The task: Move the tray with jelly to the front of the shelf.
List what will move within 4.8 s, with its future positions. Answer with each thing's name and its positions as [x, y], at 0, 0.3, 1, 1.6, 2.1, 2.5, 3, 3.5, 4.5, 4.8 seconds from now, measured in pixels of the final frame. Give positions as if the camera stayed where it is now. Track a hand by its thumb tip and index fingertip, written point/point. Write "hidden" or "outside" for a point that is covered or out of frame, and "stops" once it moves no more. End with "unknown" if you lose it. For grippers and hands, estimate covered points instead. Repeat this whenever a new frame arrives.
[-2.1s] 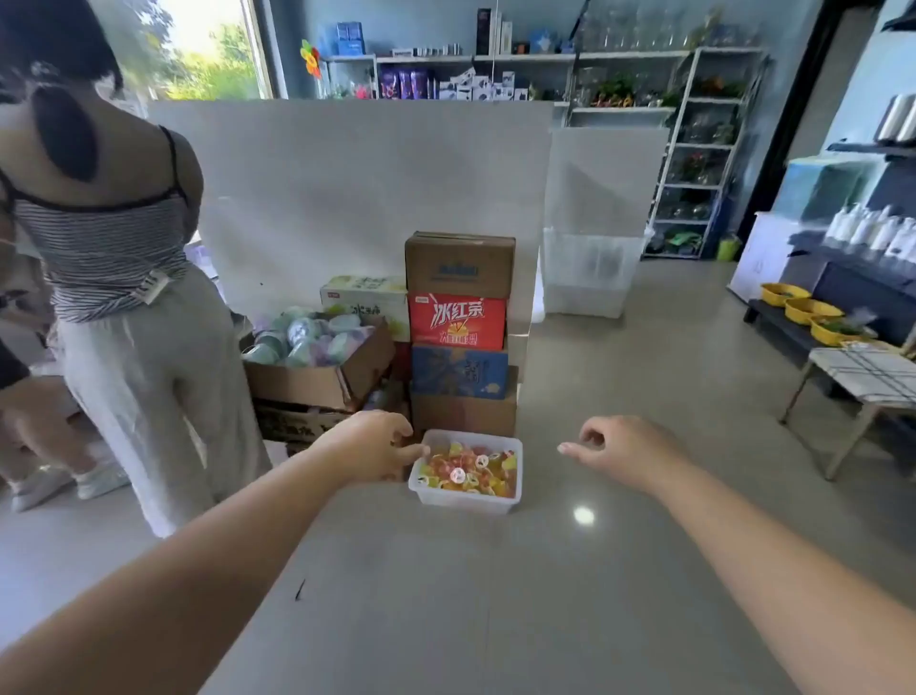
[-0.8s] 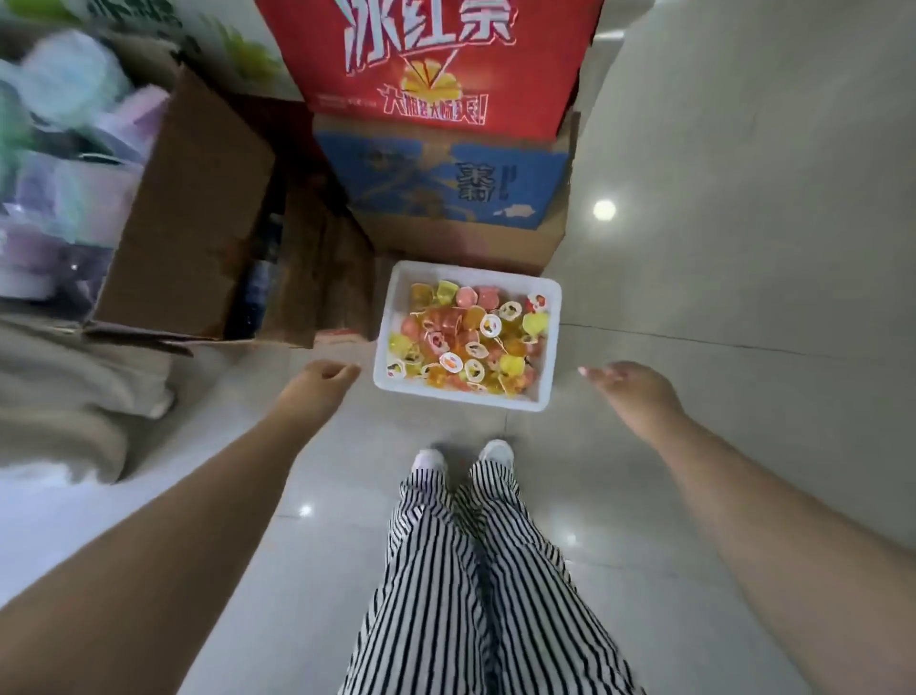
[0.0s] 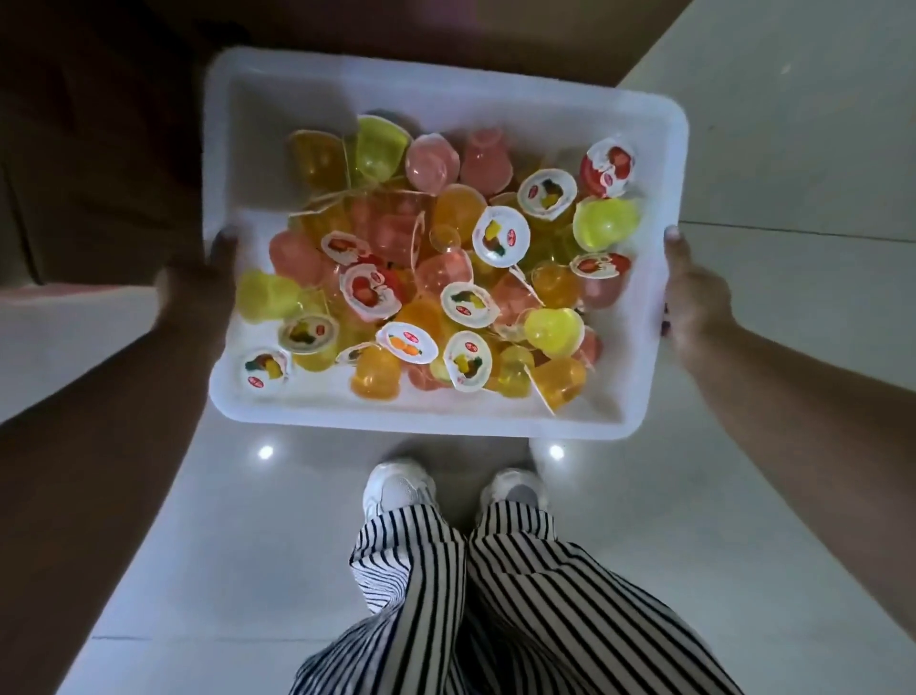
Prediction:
white plastic tray of jelly cups: [445, 246] [448, 267] hidden hidden hidden hidden hidden hidden hidden hidden
right hand: [656, 227]/[637, 278] [681, 247]/[665, 298] unknown

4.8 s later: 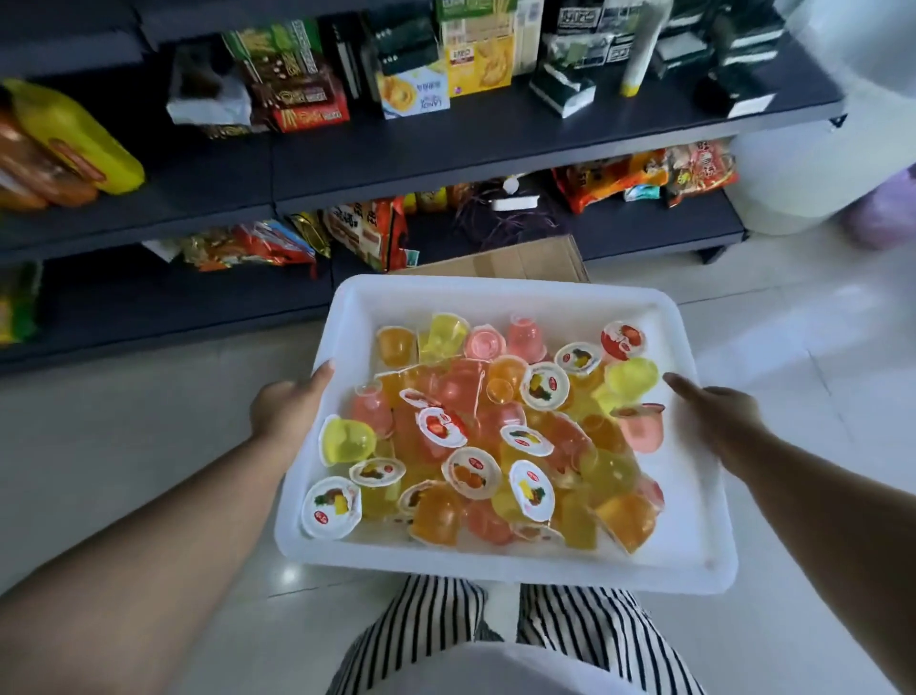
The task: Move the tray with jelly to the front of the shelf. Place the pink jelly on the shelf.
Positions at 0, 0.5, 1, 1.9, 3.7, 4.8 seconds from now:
white plastic tray of jelly cups: [505, 434] [520, 312] [494, 291] [492, 285] [492, 285] hidden
pink jelly cup: [459, 387] [459, 387] [459, 387] [459, 387] [421, 245] hidden
pink jelly cup: [485, 344] [485, 344] [485, 344] [485, 344] [488, 293] outside
left hand: [330, 357]/[302, 407] [393, 306]/[381, 337] [395, 293]/[392, 316] [415, 289]/[390, 298] [424, 248]/[425, 250] unknown
right hand: [658, 377]/[676, 406] [599, 262]/[617, 276] [569, 250]/[583, 270] [575, 269]/[597, 265] [464, 250]/[470, 254] unknown

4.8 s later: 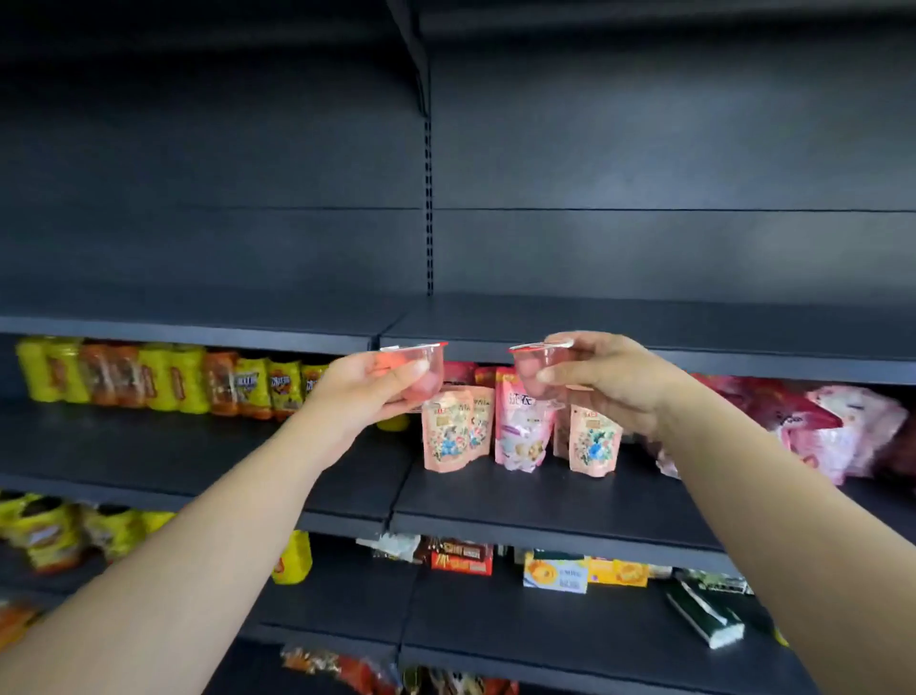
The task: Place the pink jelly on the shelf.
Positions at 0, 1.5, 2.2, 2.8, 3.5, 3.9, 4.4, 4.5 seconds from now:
pink jelly cup: [412, 370] [433, 275] [437, 280] [420, 264] stops
pink jelly cup: [541, 367] [467, 277] [464, 283] [447, 283] [427, 281] [429, 283] [393, 275] [393, 275]
left hand: [425, 361]/[423, 353] [442, 278]/[441, 283] [443, 289]/[440, 283] [430, 290]/[421, 286] [435, 320]/[426, 315] [434, 318]/[426, 310] [407, 312]/[411, 305] [410, 342]/[416, 333]
right hand: [534, 385]/[530, 355] [461, 286]/[470, 277] [460, 293]/[471, 280] [447, 296]/[446, 284] [425, 291]/[427, 284] [422, 293]/[428, 288] [443, 309]/[455, 294] [450, 345]/[462, 327]

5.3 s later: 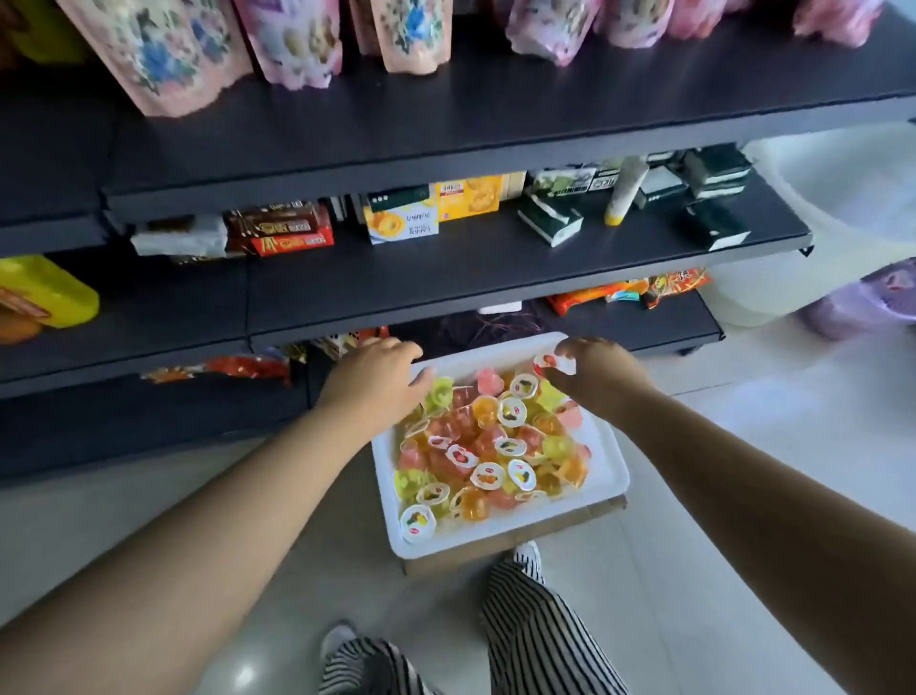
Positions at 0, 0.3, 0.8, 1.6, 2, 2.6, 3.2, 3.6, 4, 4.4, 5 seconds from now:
pink jelly cup: [411, 456] [415, 455] [418, 453] [413, 447] [444, 434] [450, 425] [433, 392] [53, 218] hidden hidden hidden
pink jelly cup: hidden hidden [494, 437] [487, 436] [473, 430] [477, 433] [468, 395] [280, 242] hidden outside outside
left hand: [432, 353]/[420, 342] [449, 438]/[433, 445] [419, 440]/[416, 456] [402, 430]/[389, 447] [445, 449]/[440, 436] [464, 435]/[437, 436] [436, 394]/[434, 392] [122, 235]/[165, 219] unknown
right hand: [541, 361]/[552, 344] [546, 404]/[552, 400] [494, 438]/[510, 451] [484, 439]/[493, 432] [464, 423]/[473, 416] [471, 420]/[486, 430] [464, 381]/[466, 388] [287, 224]/[276, 218] outside outside outside

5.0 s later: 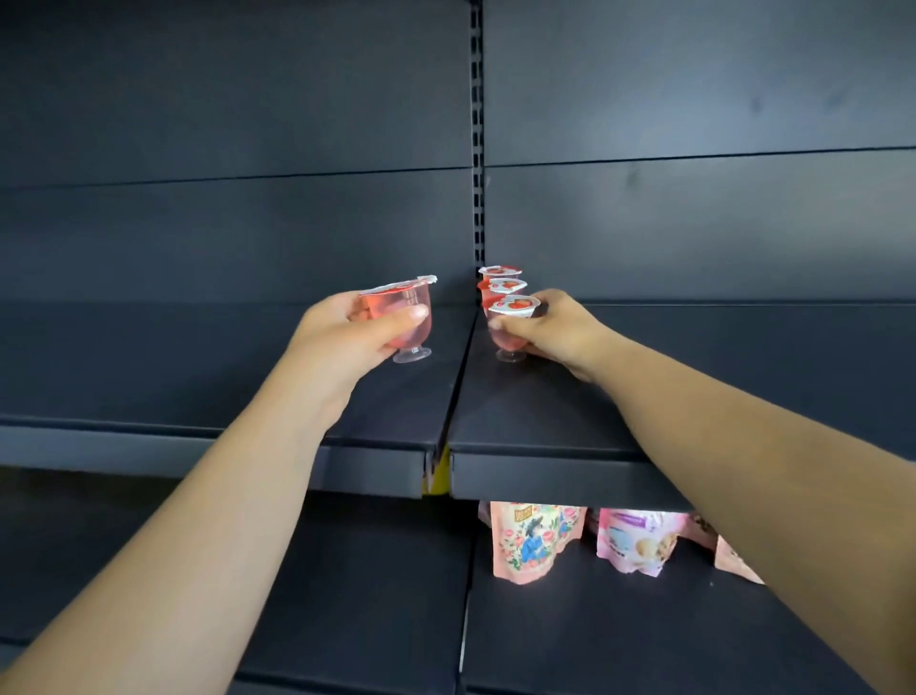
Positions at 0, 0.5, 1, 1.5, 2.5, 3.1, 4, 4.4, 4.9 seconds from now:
pink jelly cup: [402, 317] [418, 316] [517, 359] [509, 357] [508, 366] stops
left hand: [422, 308]/[415, 291] [438, 309]/[430, 290] [545, 360]/[543, 340] [535, 355]/[526, 351] outside outside outside outside outside
right hand: [480, 326]/[494, 325] [476, 329]/[494, 320] [593, 421]/[597, 383] [602, 459]/[606, 379] outside outside outside outside outside

